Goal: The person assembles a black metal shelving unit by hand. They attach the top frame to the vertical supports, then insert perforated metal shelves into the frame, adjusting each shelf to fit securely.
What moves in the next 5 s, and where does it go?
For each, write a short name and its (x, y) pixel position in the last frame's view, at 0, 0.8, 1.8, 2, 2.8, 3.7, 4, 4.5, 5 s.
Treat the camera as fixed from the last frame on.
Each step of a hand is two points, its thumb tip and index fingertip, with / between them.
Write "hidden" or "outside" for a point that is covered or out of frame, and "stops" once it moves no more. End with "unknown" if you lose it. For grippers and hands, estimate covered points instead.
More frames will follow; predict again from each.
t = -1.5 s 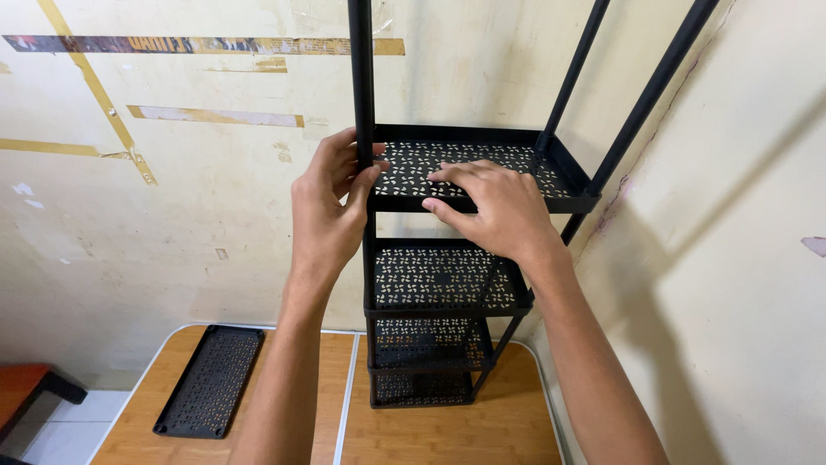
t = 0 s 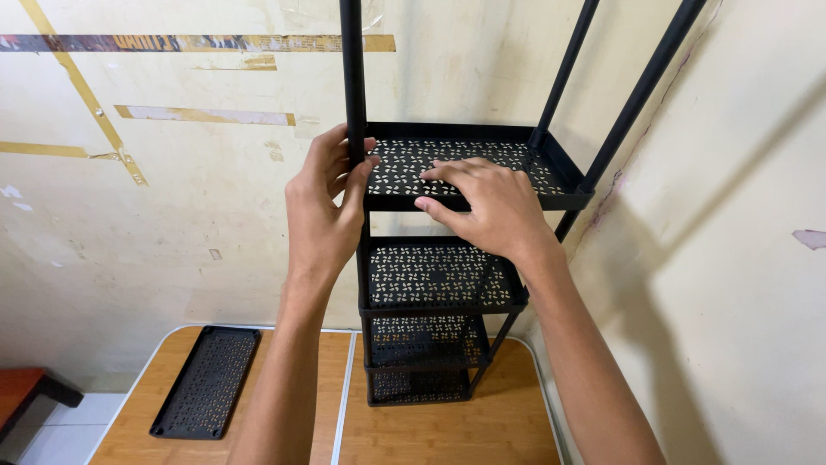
black support pole: (354, 79) (354, 78) (351, 88) (350, 95) (349, 97) (356, 103) (357, 102) (354, 82) (357, 78)

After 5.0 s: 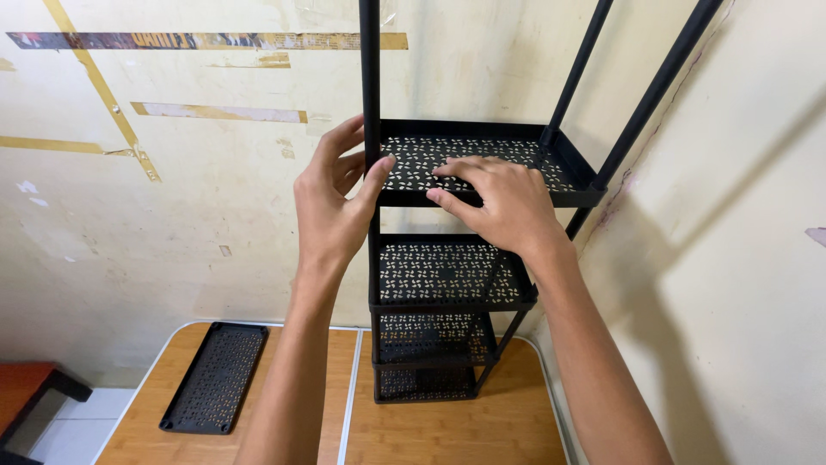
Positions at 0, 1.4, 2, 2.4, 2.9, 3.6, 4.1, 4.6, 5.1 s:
right hand: (428, 199)/(442, 175) (481, 202)/(497, 174) (479, 199)/(495, 177) (475, 197)/(491, 176) (482, 182)/(491, 180) (470, 199)/(483, 176) (473, 198)/(483, 181) (470, 203)/(483, 189) (471, 198)/(479, 181)

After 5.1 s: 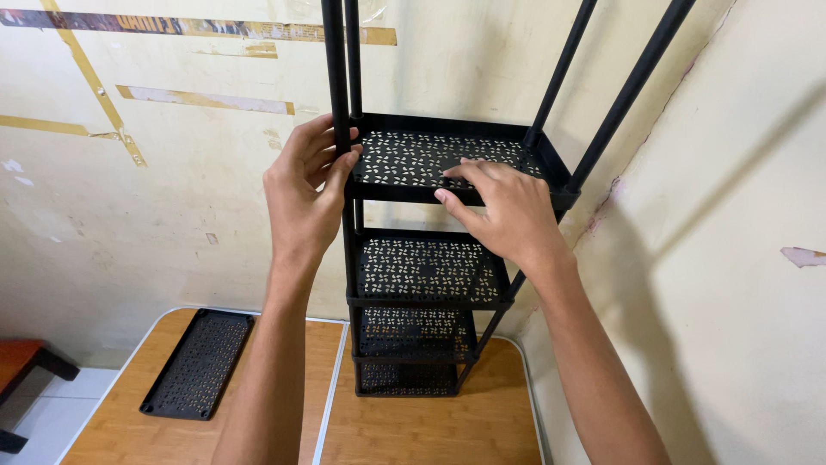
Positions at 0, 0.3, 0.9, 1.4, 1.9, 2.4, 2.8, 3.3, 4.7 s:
right hand: (440, 196)/(451, 180) (439, 197)/(450, 179) (438, 197)/(449, 180) (438, 199)/(450, 181) (438, 199)/(447, 179) (438, 200)/(447, 181) (428, 194)/(452, 187) (419, 198)/(431, 172) (419, 200)/(430, 176)

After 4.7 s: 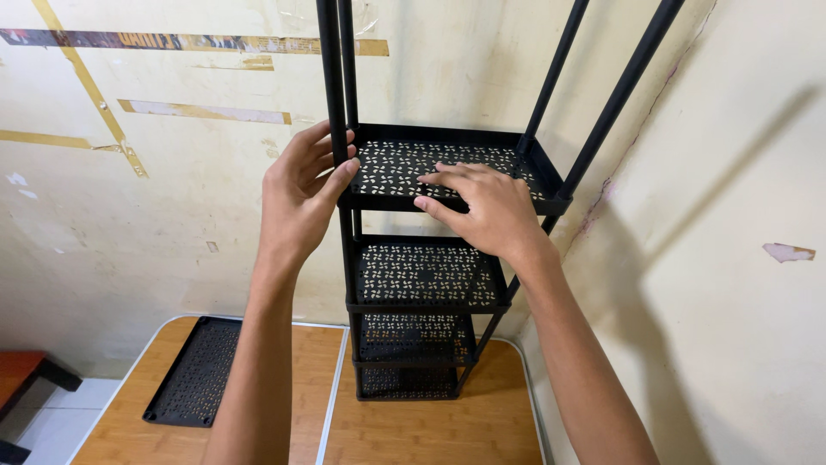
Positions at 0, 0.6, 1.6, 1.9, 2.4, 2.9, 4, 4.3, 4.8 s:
right hand: (416, 207)/(427, 184) (416, 206)/(427, 183) (417, 207)/(429, 184) (416, 208)/(429, 183) (417, 207)/(430, 184) (418, 207)/(429, 183) (418, 208)/(428, 182) (416, 205)/(420, 193) (459, 191)/(455, 179)

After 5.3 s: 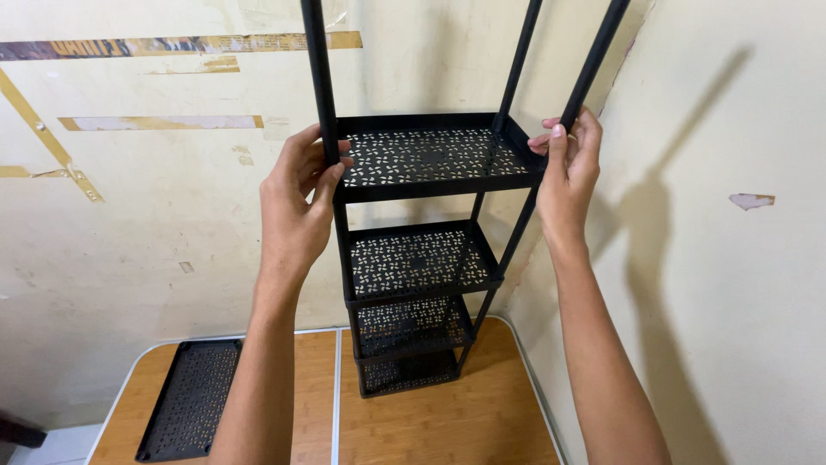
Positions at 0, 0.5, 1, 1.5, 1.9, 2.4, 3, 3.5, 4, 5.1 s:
black support pole: (323, 80) (317, 83) (323, 88) (322, 88) (322, 87) (322, 104) (317, 99) (320, 100) (319, 97) (315, 94)
left hand: (336, 167)/(328, 124) (334, 162)/(324, 121) (343, 165)/(326, 126) (340, 157)/(323, 118) (337, 150)/(324, 113) (338, 154)/(325, 120) (332, 150)/(315, 118) (334, 147)/(327, 119) (335, 152)/(323, 121) (341, 158)/(318, 126)
right hand: (561, 125)/(569, 103) (562, 119)/(560, 97) (552, 126)/(564, 98) (550, 130)/(562, 100) (547, 134)/(559, 106) (543, 137)/(556, 107) (528, 148)/(578, 98) (456, 156)/(455, 146) (455, 158)/(457, 164) (455, 158)/(453, 158)

